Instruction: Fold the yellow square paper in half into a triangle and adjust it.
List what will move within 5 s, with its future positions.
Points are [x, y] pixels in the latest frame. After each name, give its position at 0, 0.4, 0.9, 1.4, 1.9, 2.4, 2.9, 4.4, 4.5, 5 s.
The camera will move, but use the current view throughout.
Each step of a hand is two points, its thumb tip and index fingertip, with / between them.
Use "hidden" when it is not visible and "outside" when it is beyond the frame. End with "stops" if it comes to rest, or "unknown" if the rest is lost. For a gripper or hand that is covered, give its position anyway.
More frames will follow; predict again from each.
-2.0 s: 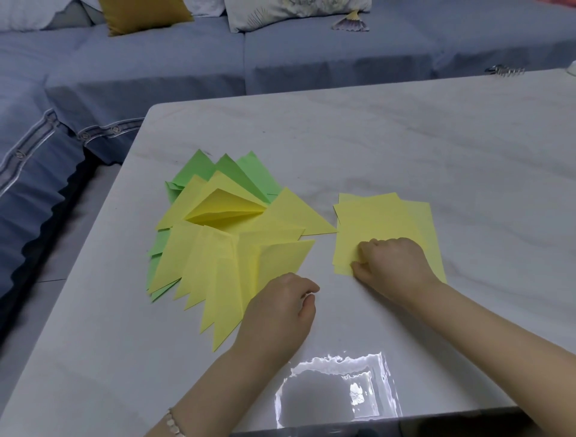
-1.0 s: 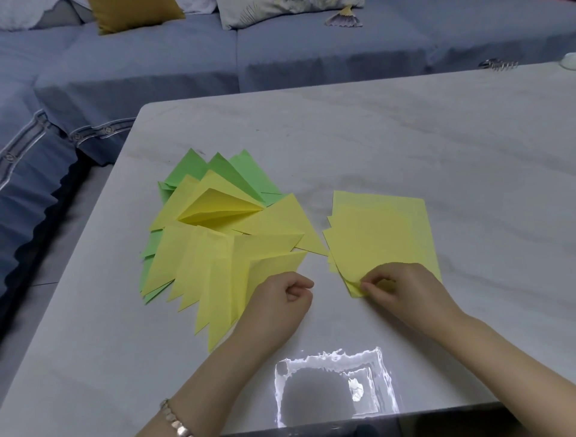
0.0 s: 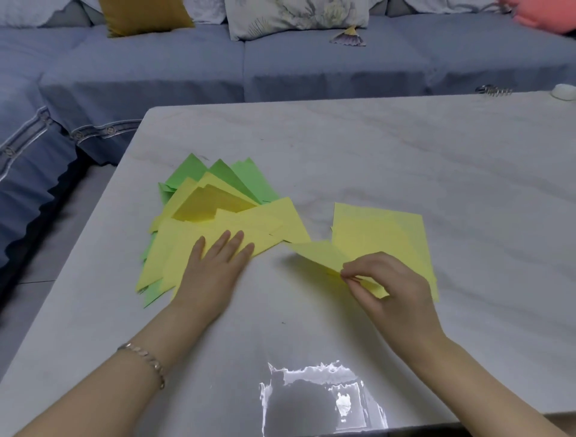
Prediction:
yellow paper sheet: [340, 263] [305, 300] [320, 308] [342, 324] [351, 324] [352, 318] [353, 318] [326, 309] [319, 307] [316, 311]
bunch of folded yellow paper triangles: [216, 247] [214, 265] stops
left hand: [227, 279]/[247, 246] [291, 284]/[299, 284] [300, 343]/[315, 291] [345, 307]/[349, 296] [347, 310]/[351, 271] [344, 298]/[359, 277] [339, 295]/[352, 278] [304, 287]/[302, 290] [298, 290]/[295, 293] [285, 292]/[288, 299]
right hand: [350, 276]/[344, 273] [313, 331]/[302, 332] [341, 307]/[335, 314] [346, 304]/[346, 309] [344, 302]/[362, 296] [350, 292]/[353, 278] [348, 288]/[345, 279] [321, 270]/[319, 265] [317, 287]/[316, 286] [324, 317]/[320, 323]

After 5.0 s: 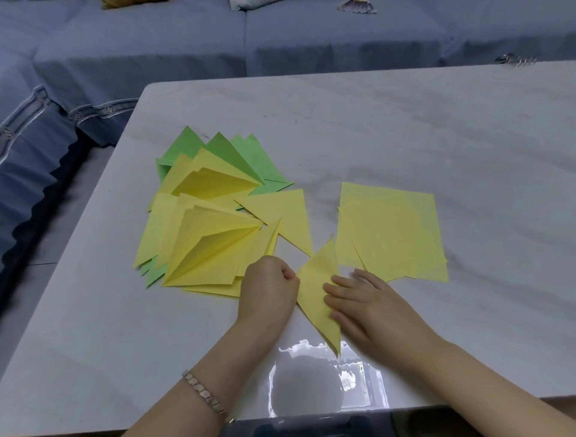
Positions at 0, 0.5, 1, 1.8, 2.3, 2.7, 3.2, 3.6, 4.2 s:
yellow paper sheet: [321, 293] [322, 291] [322, 293] [333, 299] [326, 305] [312, 309] [307, 320] stops
left hand: [290, 274]/[293, 280] [291, 275]/[294, 281] [289, 275]/[292, 282] [302, 281]/[307, 281] [300, 279]/[306, 279] [292, 279]/[297, 281] [291, 286]/[299, 291] [287, 283]/[294, 289] [287, 280]/[291, 279]
right hand: [330, 299]/[325, 305] [338, 256]/[340, 257] [328, 302]/[340, 266] [373, 255]/[356, 243] [375, 261]/[363, 253] [368, 288]/[363, 281] [359, 292]/[363, 303] [358, 289]/[363, 301] [360, 282]/[363, 283]

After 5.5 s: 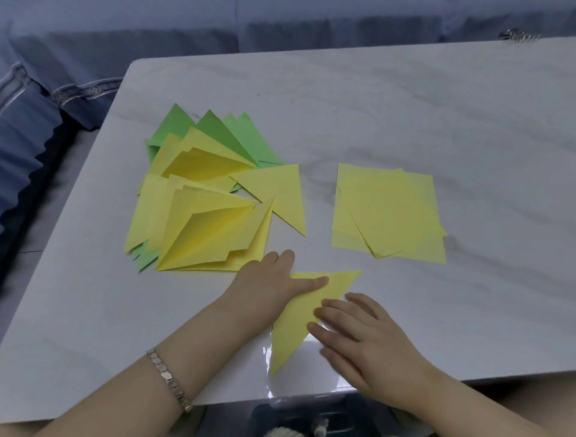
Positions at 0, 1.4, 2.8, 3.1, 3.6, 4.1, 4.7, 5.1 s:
yellow paper sheet: [304, 306] [247, 204] [274, 204] stops
yellow paper sheet: [386, 212] [388, 212] [345, 325] [324, 290] [313, 283] [351, 293] [358, 303] [348, 240]
left hand: [295, 275]/[336, 259] [236, 178]/[232, 142] [314, 279]/[320, 250] [287, 257]/[297, 240] [301, 298]/[321, 261] [337, 247]/[321, 287] [355, 298]/[341, 284] [290, 260]/[326, 237]
right hand: [323, 344]/[311, 326] [365, 254]/[380, 223] [345, 259]/[348, 267] [346, 366]/[321, 279] [353, 297]/[344, 306] [350, 280]/[356, 288] [363, 257]/[362, 263] [394, 251]/[377, 245]

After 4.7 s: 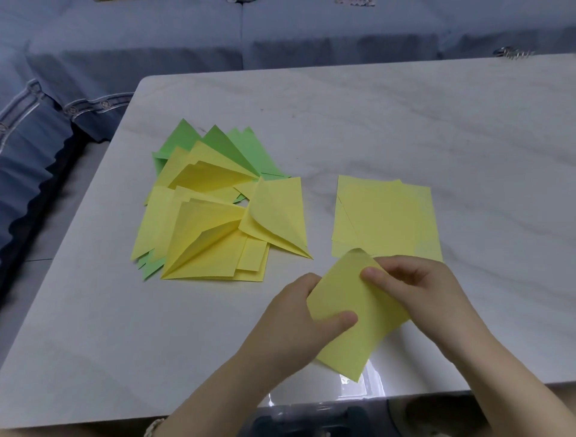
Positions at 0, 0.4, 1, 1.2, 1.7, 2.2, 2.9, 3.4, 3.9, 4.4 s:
yellow paper sheet: [356, 311] [343, 249] [342, 281] [344, 289] [345, 293] [348, 305] [360, 314] [362, 313] [362, 316] [351, 318]
left hand: [354, 307]/[340, 293] [290, 269]/[325, 247] [316, 270]/[332, 254] [310, 287]/[326, 277] [332, 301]/[316, 301] [330, 281]/[348, 303] [344, 285]/[349, 303] [351, 282]/[350, 277] [352, 284]/[354, 281] [347, 307]/[343, 287]
right hand: [362, 266]/[360, 272] [389, 260]/[373, 255] [355, 270]/[360, 282] [355, 267]/[358, 278] [358, 288]/[353, 289] [355, 273]/[359, 287] [351, 273]/[361, 283] [353, 275]/[360, 266] [351, 267]/[353, 274] [341, 262]/[342, 281]

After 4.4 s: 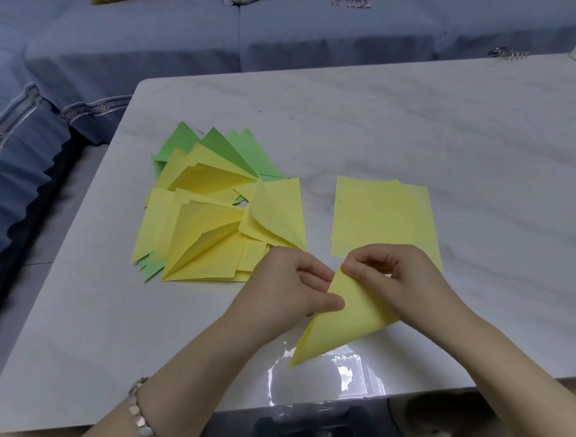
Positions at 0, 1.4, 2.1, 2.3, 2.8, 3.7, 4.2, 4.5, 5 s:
yellow paper sheet: [351, 315] [332, 296] [331, 299] [331, 298] [331, 300] [252, 212] stops
yellow paper sheet: [378, 215] [378, 215] [378, 215] [378, 215] [378, 215] [379, 217] [340, 268] [332, 283] [350, 288]
left hand: [347, 305]/[342, 286] [304, 278]/[306, 280] [305, 281]/[317, 272] [306, 304]/[319, 288] [303, 284]/[317, 272] [306, 243]/[311, 236] [315, 254]/[285, 234] [317, 271]/[311, 249] [323, 288]/[339, 285]
right hand: [340, 261]/[341, 280] [316, 285]/[331, 258] [345, 276]/[344, 276] [340, 254]/[342, 258] [334, 355]/[346, 283] [378, 261]/[392, 264] [358, 303]/[355, 304] [362, 306]/[355, 307] [351, 275]/[359, 276]

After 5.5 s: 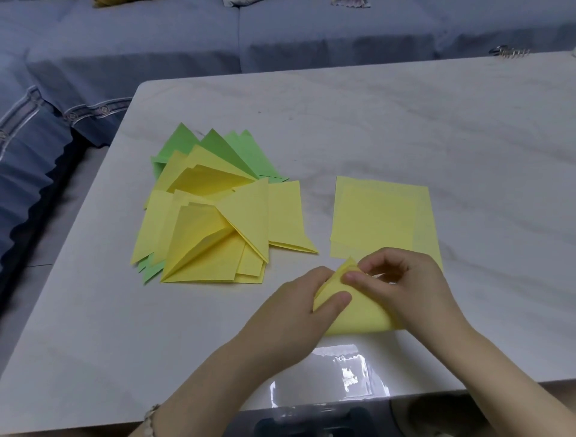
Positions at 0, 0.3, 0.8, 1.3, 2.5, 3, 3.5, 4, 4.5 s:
yellow paper sheet: [356, 305] [361, 313] [347, 324] [335, 260] [326, 293] [330, 293] [331, 295] [332, 296] [235, 223]
left hand: [353, 287]/[353, 283] [350, 288]/[349, 291] [357, 302]/[344, 302] [320, 249]/[313, 255] [297, 275]/[305, 259] [302, 355]/[317, 310] [310, 343]/[325, 300] [306, 341]/[320, 309] [236, 193]/[248, 184]
right hand: [338, 276]/[354, 280] [340, 280]/[357, 269] [331, 296]/[345, 287] [331, 259]/[332, 233] [326, 288]/[343, 274] [367, 310]/[345, 287] [337, 263]/[338, 250] [339, 372]/[333, 272] [347, 246]/[360, 223]

